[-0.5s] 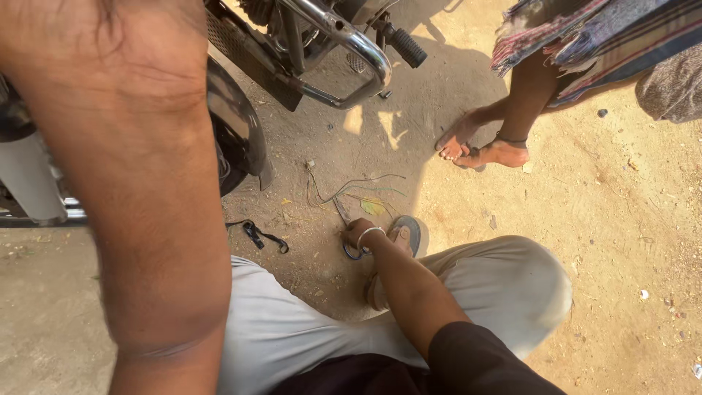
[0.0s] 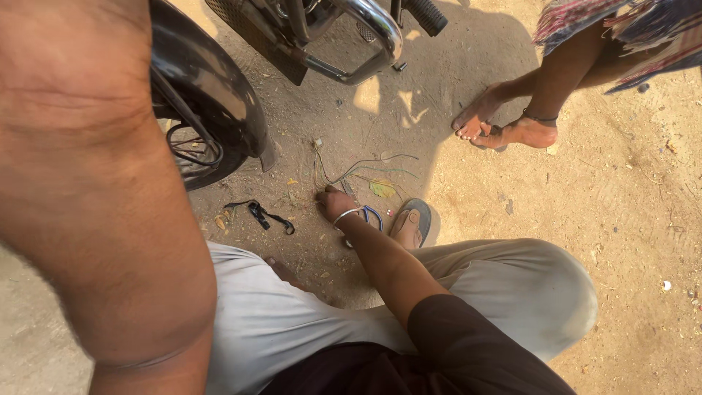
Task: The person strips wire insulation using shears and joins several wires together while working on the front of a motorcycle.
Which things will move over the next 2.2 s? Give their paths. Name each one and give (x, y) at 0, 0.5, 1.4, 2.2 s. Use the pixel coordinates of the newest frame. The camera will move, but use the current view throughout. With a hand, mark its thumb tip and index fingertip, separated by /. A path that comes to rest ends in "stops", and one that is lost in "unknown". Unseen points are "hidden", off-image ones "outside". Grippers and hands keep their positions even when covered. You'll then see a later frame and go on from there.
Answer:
blue-handled shears: (361, 211) (361, 211) (355, 202) (322, 216)
left hand: outside (304, 219)/(306, 211) (284, 202)/(285, 201) (279, 190)/(281, 191)
right hand: (318, 205)/(317, 199) (304, 199)/(312, 194) (354, 216)/(368, 208) (305, 224)/(322, 227)

